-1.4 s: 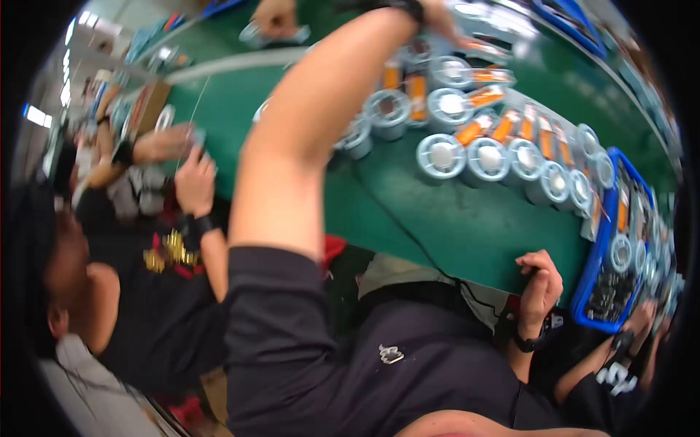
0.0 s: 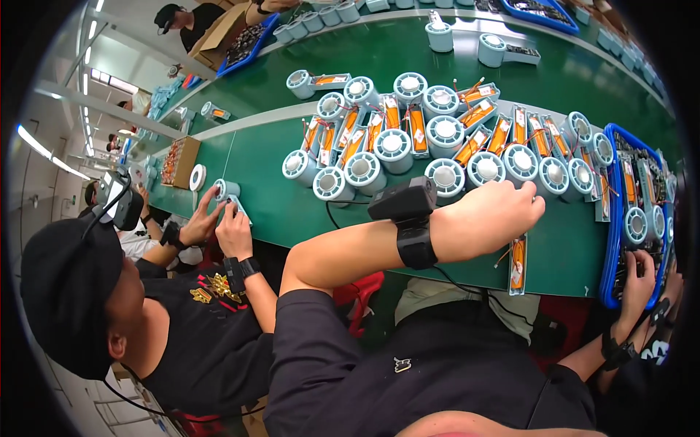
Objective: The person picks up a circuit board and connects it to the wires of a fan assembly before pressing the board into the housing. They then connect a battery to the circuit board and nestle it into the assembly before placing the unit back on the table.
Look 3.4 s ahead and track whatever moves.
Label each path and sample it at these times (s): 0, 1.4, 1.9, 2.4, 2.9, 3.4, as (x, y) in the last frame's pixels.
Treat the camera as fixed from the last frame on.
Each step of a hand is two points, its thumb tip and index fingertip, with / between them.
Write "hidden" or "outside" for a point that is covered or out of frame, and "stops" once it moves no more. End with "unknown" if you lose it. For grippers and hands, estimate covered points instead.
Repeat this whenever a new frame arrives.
small dark circuit board: hidden hidden (491, 255) (504, 253) (516, 250) (520, 249)
left hand: (507, 225)/(519, 212) (546, 287)/(551, 273) (485, 269)/(500, 246) (507, 268)/(510, 253) (514, 259)/(520, 237) (518, 258)/(524, 236)

